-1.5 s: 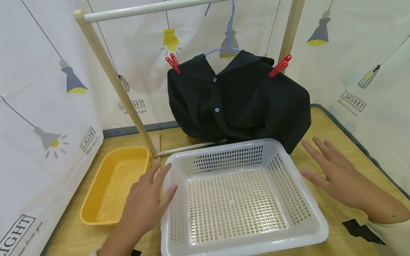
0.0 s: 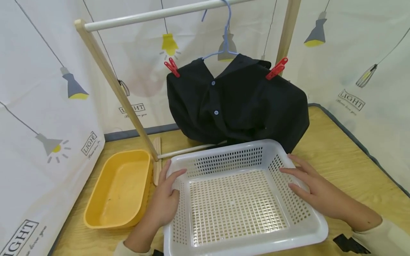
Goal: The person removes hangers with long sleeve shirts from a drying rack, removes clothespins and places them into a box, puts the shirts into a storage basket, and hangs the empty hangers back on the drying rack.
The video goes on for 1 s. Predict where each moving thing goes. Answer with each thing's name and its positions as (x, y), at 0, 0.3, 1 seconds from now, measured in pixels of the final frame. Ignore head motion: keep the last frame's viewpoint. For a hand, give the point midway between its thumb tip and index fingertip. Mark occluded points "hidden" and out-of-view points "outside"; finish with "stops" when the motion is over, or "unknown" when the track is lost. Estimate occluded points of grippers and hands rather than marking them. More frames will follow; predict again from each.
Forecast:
right hand: (280, 176) (279, 176) (292, 93)

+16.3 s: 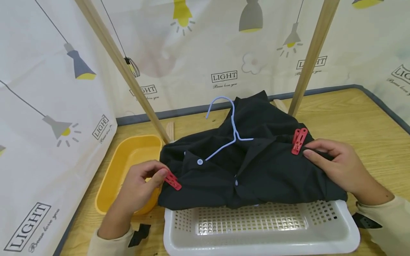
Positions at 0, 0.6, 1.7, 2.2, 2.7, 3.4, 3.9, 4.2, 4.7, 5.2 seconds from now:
red clothespin: (172, 181) (169, 177) (162, 155) (148, 154) (137, 166) (147, 179) (145, 181) (146, 182) stops
left hand: (171, 171) (167, 167) (162, 153) (151, 155) (143, 167) (150, 178) stops

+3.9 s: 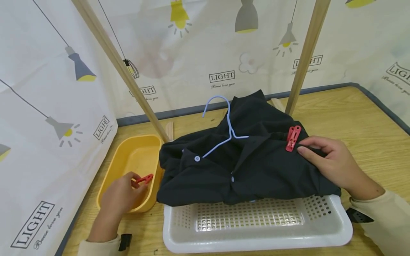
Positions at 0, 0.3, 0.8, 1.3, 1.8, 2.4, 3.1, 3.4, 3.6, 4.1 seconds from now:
black long sleeve shirt: (246, 159) (246, 158) (246, 159) (246, 158) (245, 159) (245, 159) (245, 159) (248, 159) (251, 171) (249, 170)
light blue hanger: (231, 133) (231, 133) (231, 133) (230, 133) (230, 133) (229, 136) (229, 136) (229, 135) (226, 122) (226, 119)
left hand: (149, 180) (149, 181) (151, 182) (150, 179) (145, 160) (191, 158) (221, 171) (236, 163) (250, 153) (269, 142)

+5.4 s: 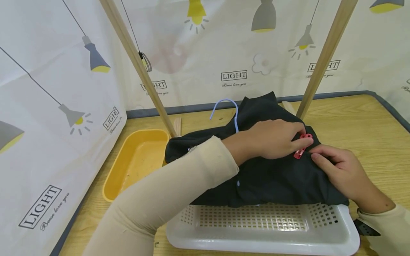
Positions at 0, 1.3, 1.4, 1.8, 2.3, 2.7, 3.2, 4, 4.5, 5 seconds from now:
red clothespin: (302, 146) (301, 148) (302, 147) (302, 147) (301, 146) (301, 146) (300, 145) (299, 142) (289, 140) (290, 137)
left hand: (302, 142) (303, 139) (304, 138) (304, 136) (304, 135) (304, 135) (302, 134) (300, 129) (293, 130) (297, 139)

